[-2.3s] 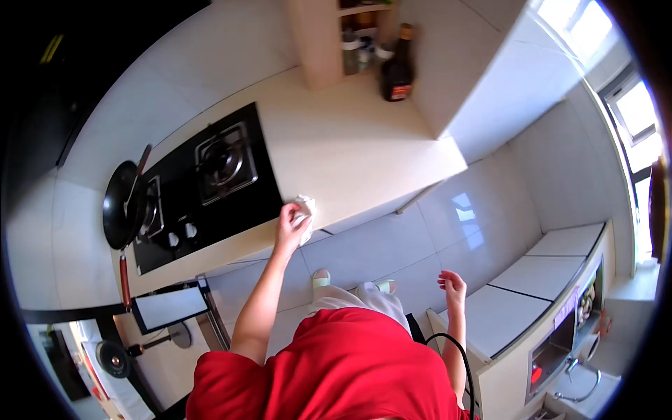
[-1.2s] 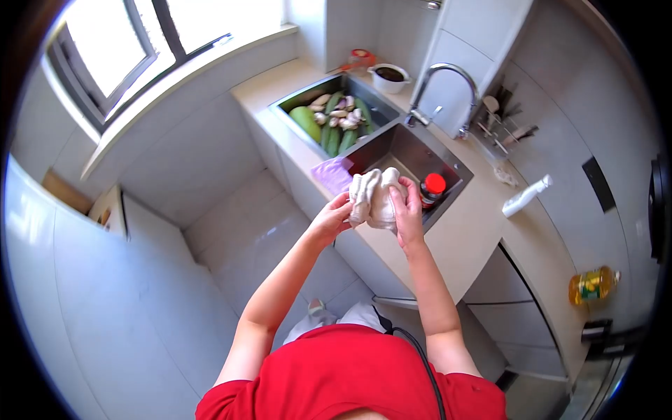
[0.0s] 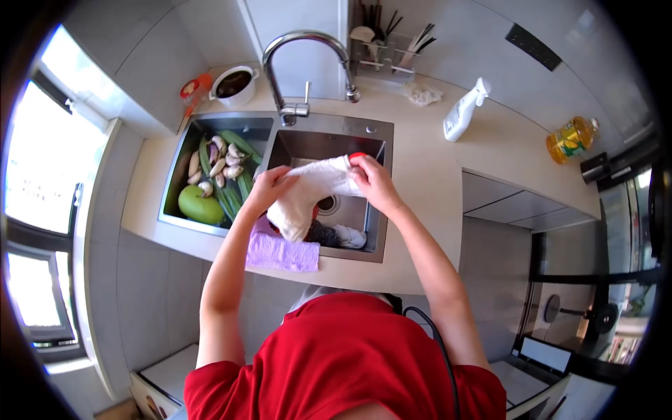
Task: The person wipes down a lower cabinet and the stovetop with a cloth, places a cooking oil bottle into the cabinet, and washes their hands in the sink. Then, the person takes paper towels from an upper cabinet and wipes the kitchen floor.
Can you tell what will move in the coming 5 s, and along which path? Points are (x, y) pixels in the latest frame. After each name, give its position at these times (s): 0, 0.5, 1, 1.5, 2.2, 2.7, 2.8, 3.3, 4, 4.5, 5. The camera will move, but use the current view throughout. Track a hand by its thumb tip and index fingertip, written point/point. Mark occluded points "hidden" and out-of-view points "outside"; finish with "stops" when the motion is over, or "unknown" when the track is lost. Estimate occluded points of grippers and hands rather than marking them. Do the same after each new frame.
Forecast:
white cleaning cloth: (307, 192) (299, 253) (312, 257) (296, 250) (296, 250) (296, 250) (296, 250) hidden hidden hidden hidden
yellow cooking oil bottle: (571, 140) (571, 140) (571, 140) (571, 140) (571, 140) (571, 140) (571, 140) (571, 139) (581, 150) (596, 237) (574, 319)
left hand: (295, 179)/(294, 174) (297, 266)/(298, 254) (303, 253)/(305, 248) (434, 236)/(447, 235) (546, 166)/(555, 165) (586, 132)/(589, 134) (591, 126)/(591, 129) (596, 125)/(597, 128) (606, 138)/(609, 140) (625, 231)/(625, 235) (594, 317)/(595, 320)
right hand: (352, 173)/(354, 165) (341, 256)/(337, 251) (369, 277)/(370, 267) (482, 296)/(473, 284) (592, 217)/(587, 207) (614, 169)/(610, 162) (615, 159)/(612, 154) (604, 137)/(600, 135) (620, 152)/(618, 149) (631, 245)/(630, 240) (598, 330)/(599, 328)

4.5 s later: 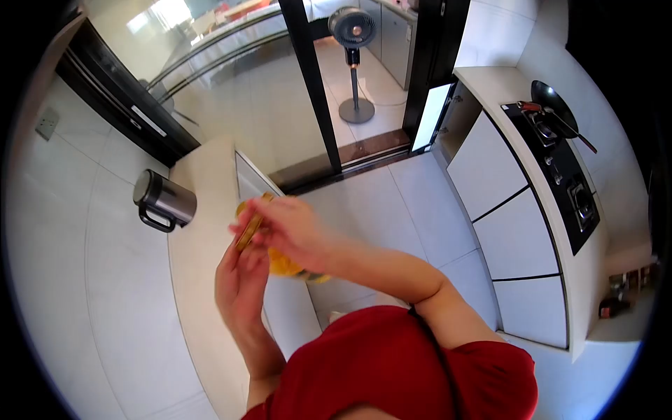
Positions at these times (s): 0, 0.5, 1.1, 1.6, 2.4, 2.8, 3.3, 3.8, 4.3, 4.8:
yellow cooking oil bottle: (286, 257) (412, 158) (440, 129) (457, 121) hidden hidden hidden hidden hidden hidden
white lower cabinet door: (432, 115) (432, 115) (432, 115) (432, 115) (432, 115) (432, 115) (432, 115) (433, 111) (458, 116) (461, 98)
left hand: (237, 240)/(244, 224) (412, 128)/(417, 125) (441, 112)/(445, 111) (462, 104)/(466, 104) (463, 117)/(465, 118) (462, 121)/(464, 123) (463, 80)/(465, 78) (434, 83)/(436, 87) (467, 101)/(470, 101) (475, 100)/(478, 99)
right hand: (259, 199)/(247, 214) (439, 113)/(435, 114) (458, 108)/(454, 105) (470, 103)/(467, 99) (471, 134)/(468, 133) (467, 136)/(464, 135) (443, 130)/(440, 130) (432, 102)/(429, 98) (469, 119)/(467, 116) (479, 112)/(480, 111)

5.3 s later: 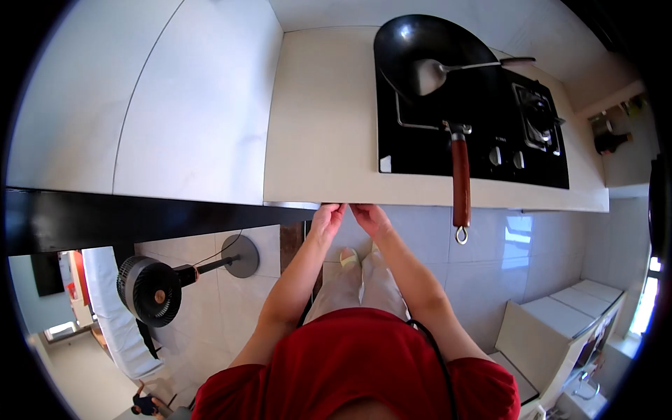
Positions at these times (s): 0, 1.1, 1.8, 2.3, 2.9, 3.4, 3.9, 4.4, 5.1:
white lower cabinet door: (310, 206) (465, 319) hidden hidden hidden hidden hidden hidden hidden
left hand: (338, 200)/(334, 190) (513, 291)/(523, 293) (607, 307)/(607, 315) (613, 324)/(608, 332) (611, 339)/(607, 344) (595, 391)/(591, 394) (603, 377)/(601, 381) (601, 355)/(597, 358) (588, 354)/(586, 358)
right hand: (358, 203)/(356, 191) (537, 328)/(534, 319) (593, 347)/(597, 338) (593, 357)/(596, 351) (594, 385)/(595, 384) (588, 398)/(586, 402) (599, 378)/(600, 380) (592, 381)/(591, 382) (589, 376)/(585, 378)

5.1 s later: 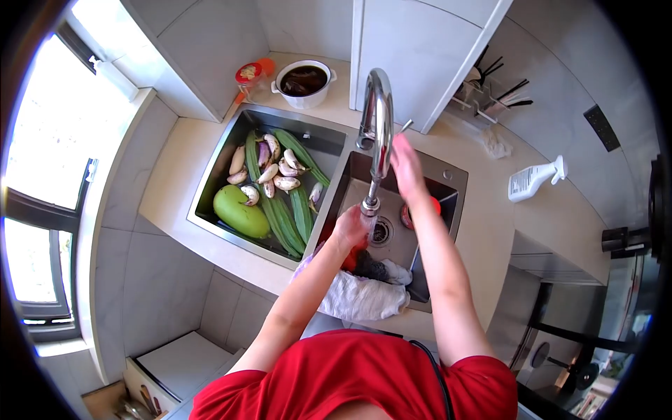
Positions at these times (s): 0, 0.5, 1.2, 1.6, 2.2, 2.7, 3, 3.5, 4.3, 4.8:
curved chrome faucet spout: (381, 100) (381, 100) (381, 100) (381, 100) (381, 100) (381, 100) (381, 100) (378, 102) (423, 76) (437, 80)
left hand: (356, 204)/(369, 199) (371, 208)/(381, 213) (366, 210)/(372, 208) (375, 214)/(370, 212) (356, 215)/(364, 212) (358, 204)/(368, 203) (354, 201)/(367, 204) (375, 211)/(372, 195) (447, 155)/(442, 148) (393, 243)/(396, 233)
right hand: (396, 151)/(394, 140) (358, 218)/(355, 212) (372, 207)/(364, 207) (357, 217)/(352, 221) (370, 217)/(361, 213) (405, 143)/(406, 132) (392, 135)/(403, 119) (385, 191)/(379, 177) (453, 134)/(454, 126) (423, 237)/(419, 225)

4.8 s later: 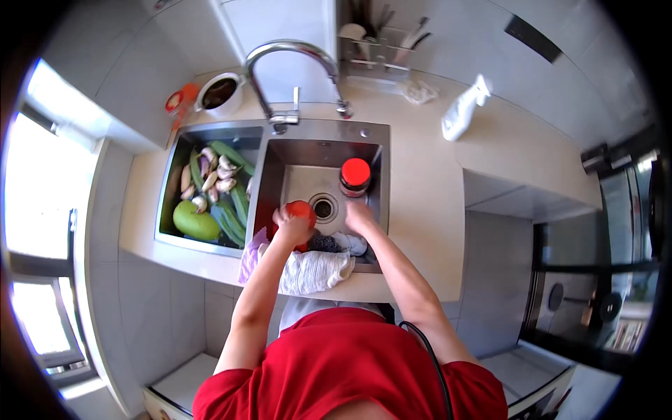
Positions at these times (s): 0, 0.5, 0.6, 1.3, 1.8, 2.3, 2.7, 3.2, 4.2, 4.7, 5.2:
left hand: (311, 208)/(315, 199) (309, 208)/(312, 190) (313, 218)/(317, 198) (486, 284)/(496, 277) (596, 338)/(594, 347) unknown
right hand: (339, 195)/(334, 185) (328, 212)/(326, 197) (325, 228)/(325, 208) (527, 336)/(523, 318) (586, 377)/(592, 364) unknown

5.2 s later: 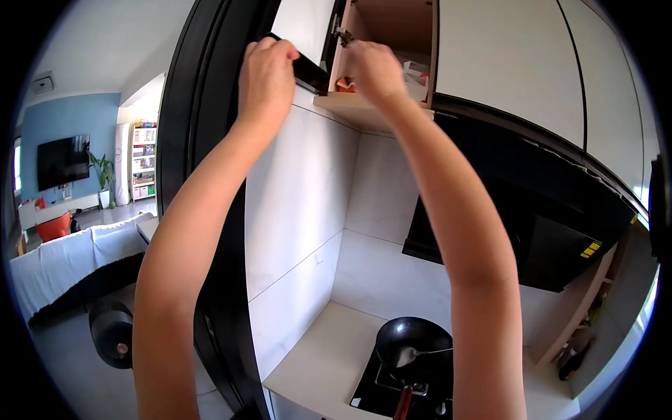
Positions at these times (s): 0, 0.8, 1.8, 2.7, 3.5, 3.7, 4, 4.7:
white upper cabinet door: (304, 34) (301, 55) (301, 55) (301, 55) (301, 55) (301, 55) (301, 55) hidden
white paper towel sheet: hidden hidden (404, 53) (421, 68) (314, 132) (300, 131) (299, 152) (331, 298)
left hand: (288, 57)/(292, 53) (379, 88)/(377, 72) (397, 96)/(401, 73) (372, 66)/(351, 62) (300, 120)/(283, 108) (280, 118)/(269, 105) (266, 131)/(260, 112) (300, 310)/(306, 297)
right hand: (357, 63)/(354, 54) (415, 91)/(414, 85) (394, 40)/(405, 44) (431, 55)/(420, 62) (321, 135)/(331, 139) (309, 118)/(318, 111) (329, 149)/(327, 150) (333, 271)/(333, 285)

